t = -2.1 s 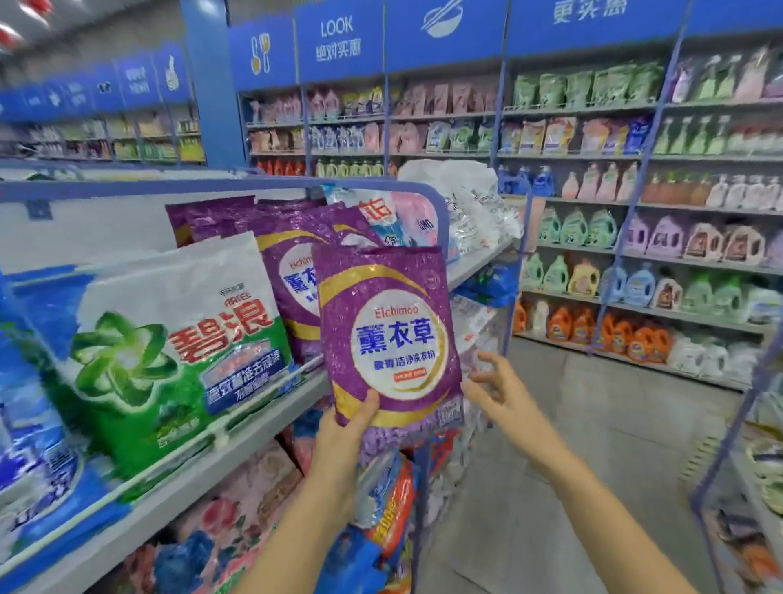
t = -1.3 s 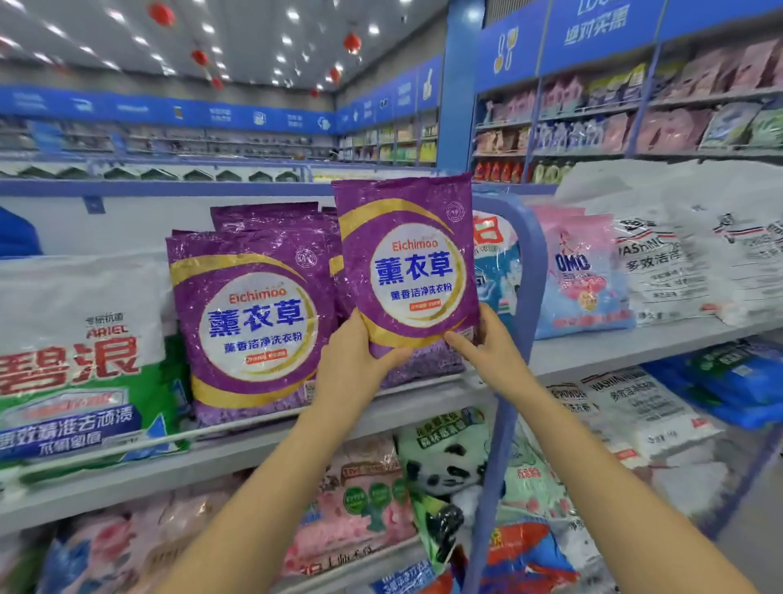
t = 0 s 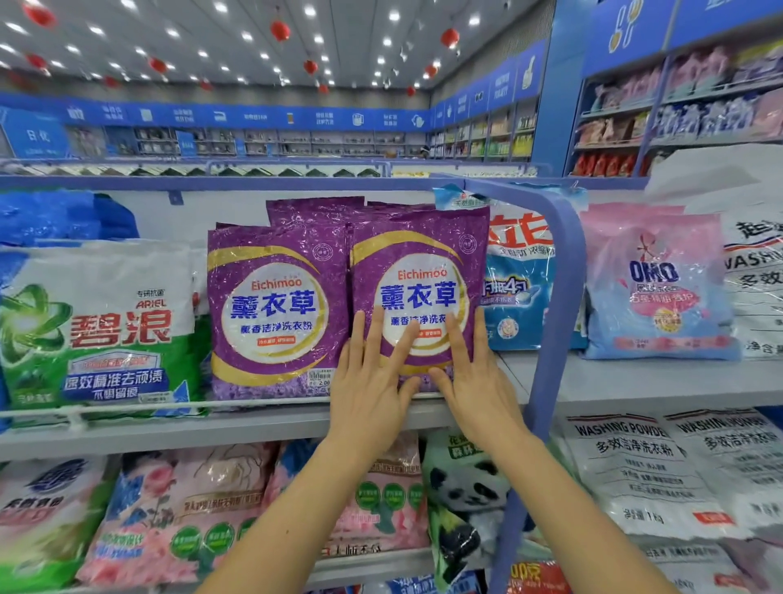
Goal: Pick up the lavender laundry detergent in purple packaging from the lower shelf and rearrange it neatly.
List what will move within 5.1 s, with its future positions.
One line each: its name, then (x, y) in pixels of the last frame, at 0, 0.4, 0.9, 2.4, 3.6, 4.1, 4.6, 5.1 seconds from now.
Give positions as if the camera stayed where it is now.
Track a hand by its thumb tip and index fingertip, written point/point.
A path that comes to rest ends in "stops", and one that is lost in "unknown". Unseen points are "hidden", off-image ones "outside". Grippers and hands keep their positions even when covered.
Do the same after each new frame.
left hand: (418, 371)/(408, 317) (418, 374)/(406, 322) (379, 396)/(381, 350) unknown
right hand: (427, 363)/(452, 309) (427, 368)/(447, 313) (428, 370)/(446, 315) outside outside unknown

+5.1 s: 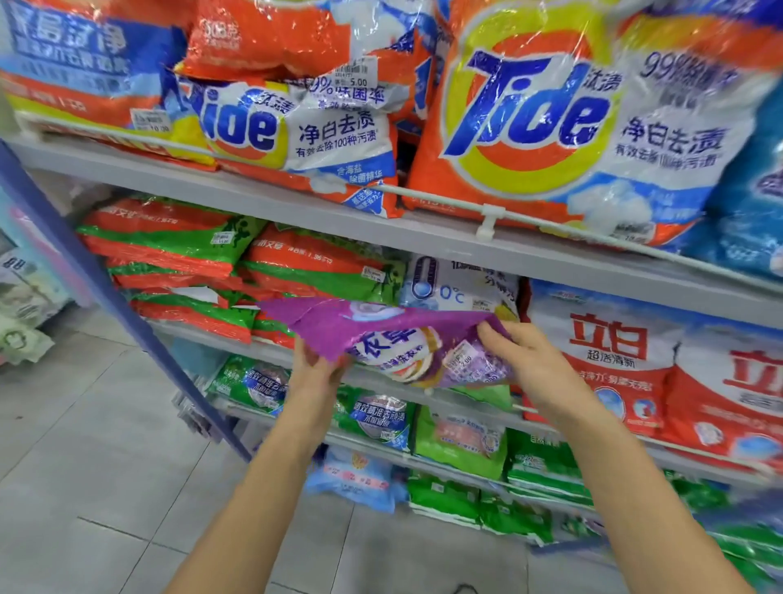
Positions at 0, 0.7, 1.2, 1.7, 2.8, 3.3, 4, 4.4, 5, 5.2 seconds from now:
purple lavender detergent bag: (385, 339) (418, 309) (632, 300) hidden hidden hidden hidden hidden hidden hidden
left hand: (347, 333)/(339, 350) (369, 252)/(373, 278) (524, 345)/(483, 301) outside unknown
right hand: (468, 332)/(453, 351) (465, 296)/(454, 294) (665, 288)/(626, 296) outside unknown

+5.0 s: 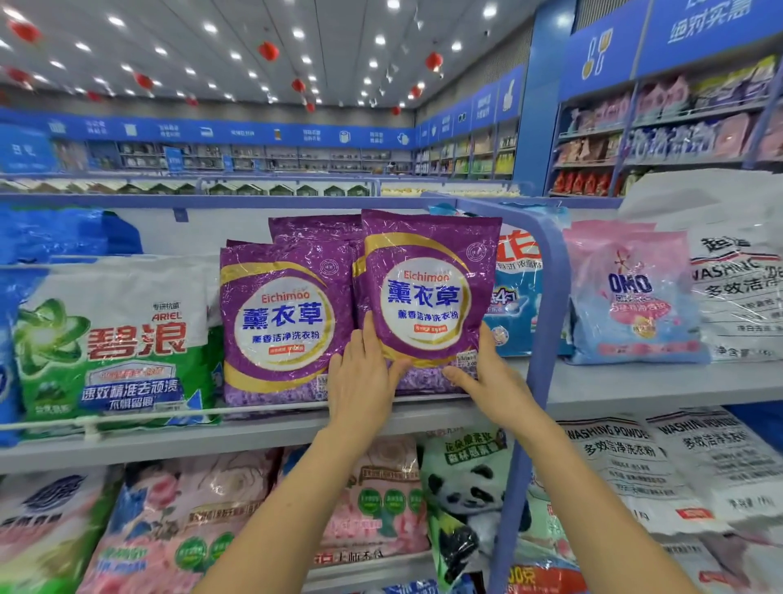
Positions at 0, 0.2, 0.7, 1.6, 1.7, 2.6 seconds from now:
purple lavender detergent bag: (427, 303) (428, 304) (427, 320) (427, 322) (428, 320) (426, 313)
left hand: (406, 347)/(362, 306) (410, 360)/(362, 324) (417, 396)/(365, 340) (402, 379)/(398, 352) (408, 391)/(415, 356) (397, 406)/(408, 349)
right hand: (439, 360)/(467, 307) (439, 368)/(469, 315) (439, 384)/(476, 335) (476, 353)/(483, 335) (456, 371)/(457, 342) (418, 385)/(435, 335)

